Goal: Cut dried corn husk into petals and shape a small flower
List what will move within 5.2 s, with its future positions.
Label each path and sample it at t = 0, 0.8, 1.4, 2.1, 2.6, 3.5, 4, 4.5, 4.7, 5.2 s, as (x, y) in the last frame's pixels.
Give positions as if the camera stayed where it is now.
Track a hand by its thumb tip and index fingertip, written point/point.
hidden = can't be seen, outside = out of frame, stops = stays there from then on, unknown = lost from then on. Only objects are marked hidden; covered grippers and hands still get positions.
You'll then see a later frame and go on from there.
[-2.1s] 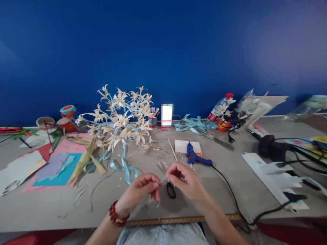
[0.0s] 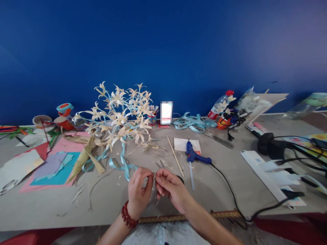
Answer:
thin twisted corn husk strip: (154, 182) (158, 180) (160, 179) (159, 180) (159, 179) (166, 174) (166, 173) (166, 174) (165, 173) (163, 172)
left hand: (150, 175)/(154, 177) (152, 175)/(153, 176) (156, 176)/(156, 177) (157, 176)/(157, 180) (158, 177)/(157, 180) (155, 181)/(156, 176) (164, 177)/(165, 183) (162, 177)/(163, 183) (161, 178)/(162, 180) (158, 174)/(158, 174)
right hand: (157, 177)/(158, 180) (164, 176)/(165, 176) (165, 174)/(165, 168) (164, 181)/(161, 183) (162, 182)/(159, 180) (175, 165)/(173, 169) (172, 169)/(170, 171) (174, 169)/(172, 169) (172, 169)/(170, 170) (170, 173)/(168, 173)

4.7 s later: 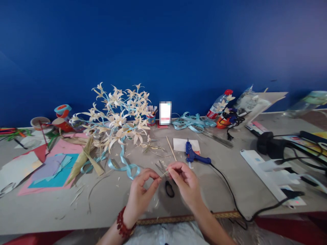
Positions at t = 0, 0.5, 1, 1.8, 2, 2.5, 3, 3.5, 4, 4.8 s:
thin twisted corn husk strip: (164, 174) (162, 174) (158, 181) (156, 179) (156, 179) (157, 178) (158, 178) (162, 177) stops
left hand: (160, 179)/(161, 182) (157, 175)/(157, 175) (158, 177)/(158, 178) (156, 177)/(154, 176) (156, 178)/(154, 175) (155, 177)/(157, 175) (156, 177)/(158, 177) (158, 181)/(163, 179) (157, 181)/(162, 180) (156, 180)/(159, 180)
right hand: (171, 170)/(169, 171) (169, 174)/(167, 174) (165, 188)/(158, 188) (165, 188)/(158, 188) (165, 188)/(157, 188) (164, 187)/(156, 186) (163, 187)/(156, 185) (167, 179)/(163, 180) (165, 177)/(164, 180) (164, 181)/(163, 181)

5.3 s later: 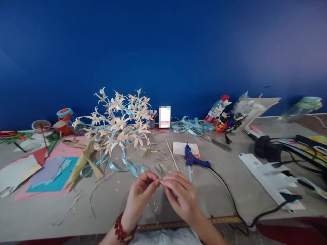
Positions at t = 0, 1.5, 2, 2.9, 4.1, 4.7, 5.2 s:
thin twisted corn husk strip: (160, 181) (163, 183) (165, 184) stops
left hand: (159, 180)/(157, 182) (160, 184)/(161, 187) (163, 186)/(163, 182) (159, 187)/(163, 184) (160, 187)/(165, 185) (161, 187)/(163, 186) (159, 188)/(163, 188)
right hand: (167, 185)/(161, 184) (167, 186)/(163, 190) (171, 182)/(167, 188) (171, 186)/(168, 189) (169, 186)/(166, 190) (171, 185)/(168, 188) (173, 185)/(170, 188)

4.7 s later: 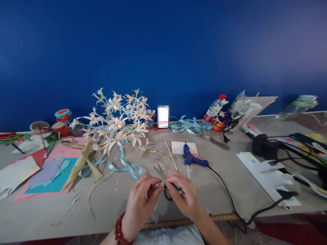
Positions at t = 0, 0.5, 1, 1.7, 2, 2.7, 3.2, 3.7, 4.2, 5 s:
thin twisted corn husk strip: (164, 186) (163, 185) (163, 183) (162, 184) (162, 184) (163, 185) (162, 185) (165, 184) (163, 183) (160, 181)
left hand: (159, 186)/(161, 185) (157, 187)/(161, 187) (157, 187)/(162, 186) (155, 187)/(160, 186) (155, 188)/(159, 189) (158, 187)/(162, 188) (155, 189)/(160, 190) (158, 187)/(162, 188) (155, 185)/(160, 185) (154, 183)/(159, 184)

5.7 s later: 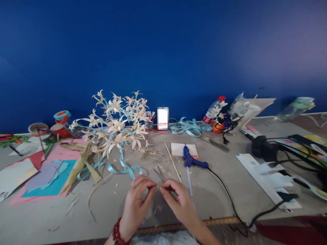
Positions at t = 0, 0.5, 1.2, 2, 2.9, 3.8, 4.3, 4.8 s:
thin twisted corn husk strip: (158, 187) (158, 186) (153, 185) (150, 185) (151, 183) (147, 183) stops
left hand: (153, 187)/(157, 188) (154, 187)/(158, 190) (150, 185)/(151, 186) (147, 184)/(148, 187) (149, 183)/(149, 185) (146, 183)/(146, 186) stops
right hand: (162, 188)/(162, 193) (162, 188)/(160, 192) (168, 161)/(167, 162) (167, 154)/(166, 154) (169, 165)/(170, 168) (174, 164)/(172, 166) (173, 164)/(171, 166) (169, 166)/(167, 168)

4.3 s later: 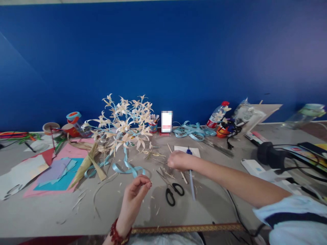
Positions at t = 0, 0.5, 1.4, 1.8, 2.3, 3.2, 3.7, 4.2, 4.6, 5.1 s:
thin twisted corn husk strip: (151, 182) (149, 183) (153, 177) (153, 175) (155, 178) (155, 177) (155, 177) stops
narrow corn husk strip: hidden (163, 166) (161, 179) (159, 195) (156, 184) (156, 180) (157, 179) (159, 179) (163, 179) (158, 181)
left hand: (150, 183)/(149, 185) (148, 182)/(148, 186) (152, 177)/(153, 181) (152, 175)/(151, 176) (153, 176)/(154, 180) (153, 175)/(153, 181) (154, 176)/(155, 181) (155, 178)/(156, 178) stops
right hand: (175, 166)/(174, 168) (172, 168)/(170, 170) (156, 184)/(160, 184) (159, 190)/(161, 191) (157, 184)/(159, 187) (156, 183)/(158, 185) (157, 182)/(159, 184) (157, 182)/(161, 185) (158, 182)/(161, 185) (160, 184)/(162, 185)

